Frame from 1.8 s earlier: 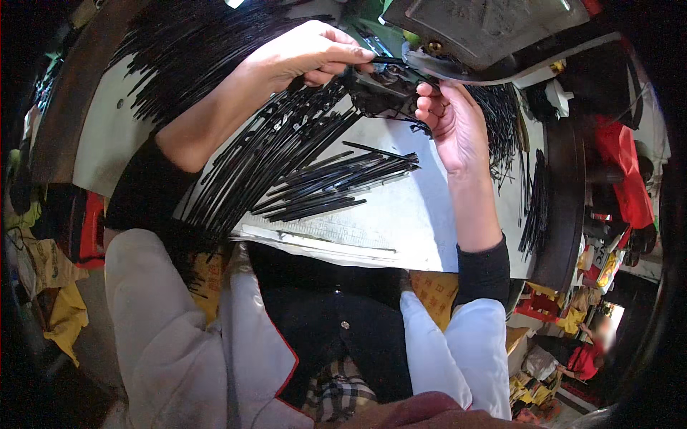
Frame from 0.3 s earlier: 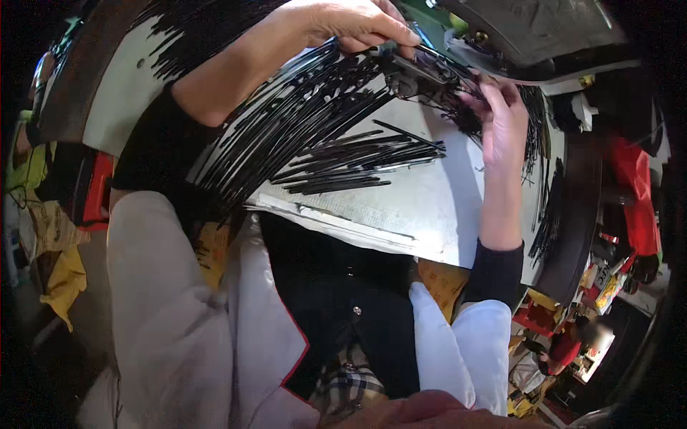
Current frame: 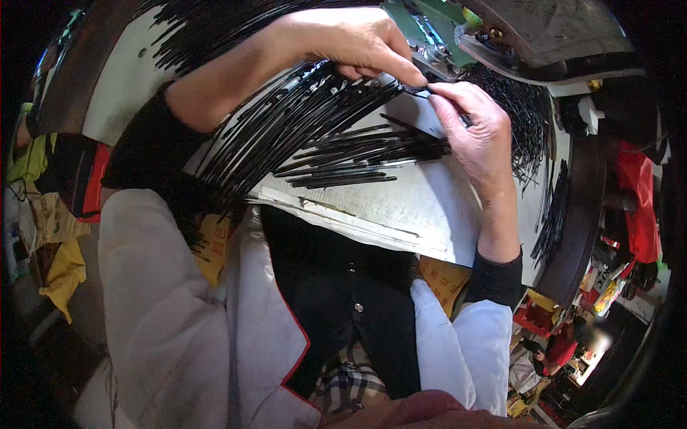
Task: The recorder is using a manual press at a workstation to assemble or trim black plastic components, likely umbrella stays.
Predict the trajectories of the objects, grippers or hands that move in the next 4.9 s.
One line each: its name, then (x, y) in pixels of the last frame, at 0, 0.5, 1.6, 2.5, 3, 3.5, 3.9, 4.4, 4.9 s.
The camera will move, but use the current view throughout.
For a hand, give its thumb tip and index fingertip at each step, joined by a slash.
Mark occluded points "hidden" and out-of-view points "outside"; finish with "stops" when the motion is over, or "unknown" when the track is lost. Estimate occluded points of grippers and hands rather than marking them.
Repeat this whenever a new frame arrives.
folding black umbrella rib assembly: (427, 87) (422, 137) (420, 135) (426, 130) (435, 132) (423, 133) (422, 125) (411, 124) (412, 129)
thin black rod: hidden hidden hidden hidden hidden (373, 107) (371, 106) (366, 116) (359, 117)
left hand: (416, 84)/(389, 83) (379, 52)/(365, 50) (426, 51)/(428, 47) (436, 46)/(438, 44) (439, 48)/(423, 57) (448, 58)/(428, 74) (448, 52)/(425, 71) (439, 53)/(426, 73) (437, 55)/(420, 74)
right hand: (437, 103)/(439, 85) (421, 117)/(411, 101) (423, 106)/(412, 90) (437, 90)/(422, 80) (442, 93)/(433, 86) (443, 83)/(435, 81) (442, 73)/(436, 73) (439, 69)/(433, 75) (438, 71)/(432, 82)

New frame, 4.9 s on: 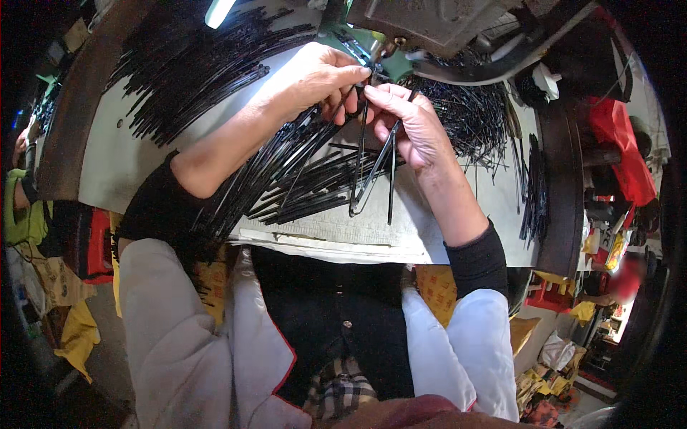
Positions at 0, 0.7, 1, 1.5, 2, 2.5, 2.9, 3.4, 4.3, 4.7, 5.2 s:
folding black umbrella rib assembly: (362, 148) (522, 188) hidden hidden hidden hidden hidden hidden hidden hidden hidden
short black strut: hidden hidden hidden hidden (352, 105) (353, 79) (351, 77) (353, 76) (350, 74) (380, 104) (384, 118)
left hand: (368, 73)/(359, 95) (368, 133)/(365, 125) (364, 135)/(358, 129) (351, 119)/(348, 111) (360, 98)/(353, 102) (356, 82)/(351, 92) (356, 76)/(349, 86) (352, 76)/(351, 86) (354, 69)/(350, 79) (380, 100)/(378, 112) (258, 78)/(253, 70)
right hand: (373, 88)/(371, 99) (517, 144)/(527, 136) (463, 142)/(464, 127) (412, 123)/(412, 116) (421, 108)/(419, 98) (396, 110)/(393, 99) (387, 100)/(377, 97) (389, 94)/(377, 94) (387, 87)/(374, 87) (428, 82)/(417, 77) (425, 81)/(413, 80)

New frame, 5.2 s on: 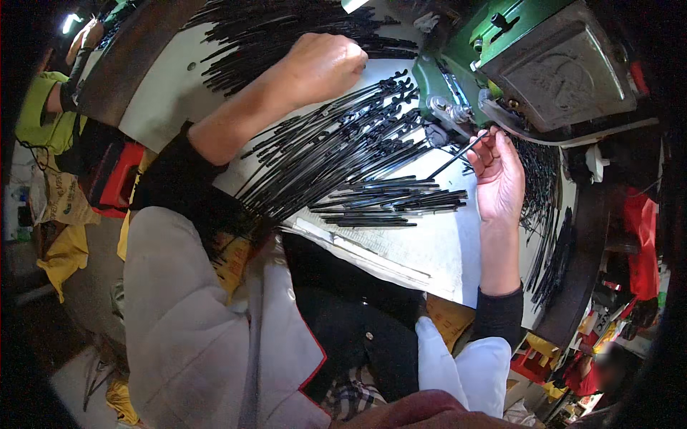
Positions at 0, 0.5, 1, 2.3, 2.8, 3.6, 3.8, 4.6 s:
short black strut: (457, 157) (466, 163) (464, 201) (460, 201) (461, 199) hidden hidden hidden
long black umbrella rib: hidden hidden (323, 122) (388, 127) (390, 127) (417, 139) (425, 129) (470, 107)
left hand: (352, 75)/(348, 66) (360, 83)/(359, 71) (383, 85)/(377, 69) (458, 113)/(447, 113) (460, 113)/(447, 110) (447, 141)/(434, 136) (449, 139)/(435, 140) (454, 94)/(439, 103)
right hand: (503, 136)/(493, 131) (505, 136)/(495, 130) (485, 140)/(469, 136) (463, 143)/(448, 137) (463, 142)/(447, 138) (459, 150)/(449, 144) (480, 141)/(468, 134) (507, 131)/(497, 125)

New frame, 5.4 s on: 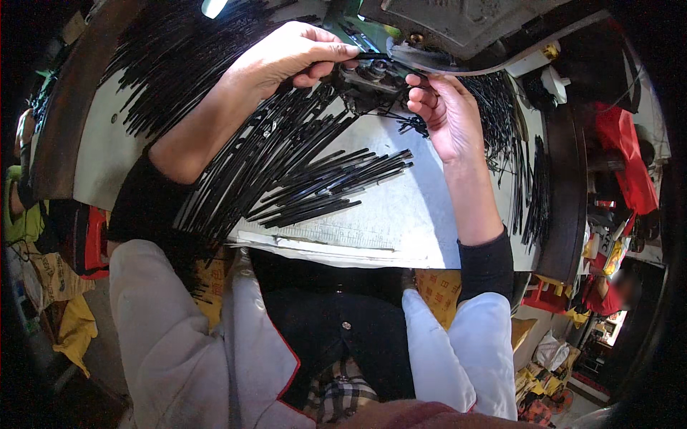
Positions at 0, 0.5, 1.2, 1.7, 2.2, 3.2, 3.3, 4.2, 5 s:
short black strut: hidden hidden hidden (395, 198) (400, 190) (393, 193) (392, 192) (395, 186) (398, 184)
long black umbrella rib: (386, 59) (389, 61) (375, 101) (381, 135) (381, 155) (381, 152) (379, 152) (386, 146) (389, 145)
left hand: (360, 53)/(346, 65) (360, 54)/(352, 70) (369, 101)/(355, 109) (327, 113)/(321, 112) (355, 69)/(346, 73) (358, 71)/(359, 71) (356, 67)/(358, 67) unknown
right hand: (435, 75)/(423, 71) (436, 73)/(425, 72) (388, 115)/(389, 99) (382, 134)/(368, 122) (371, 136)/(362, 126) (376, 131)/(368, 112) (374, 131)/(366, 113) (385, 112)/(374, 99) (386, 113)/(374, 100)

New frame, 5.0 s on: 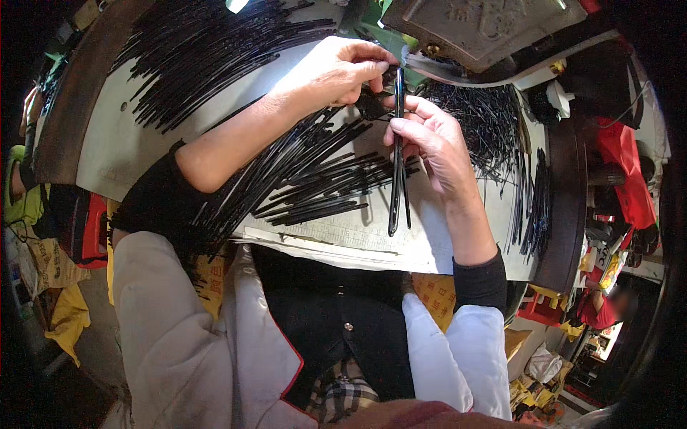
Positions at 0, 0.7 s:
left hand: (385, 69)/(392, 64) (389, 68)/(377, 79)

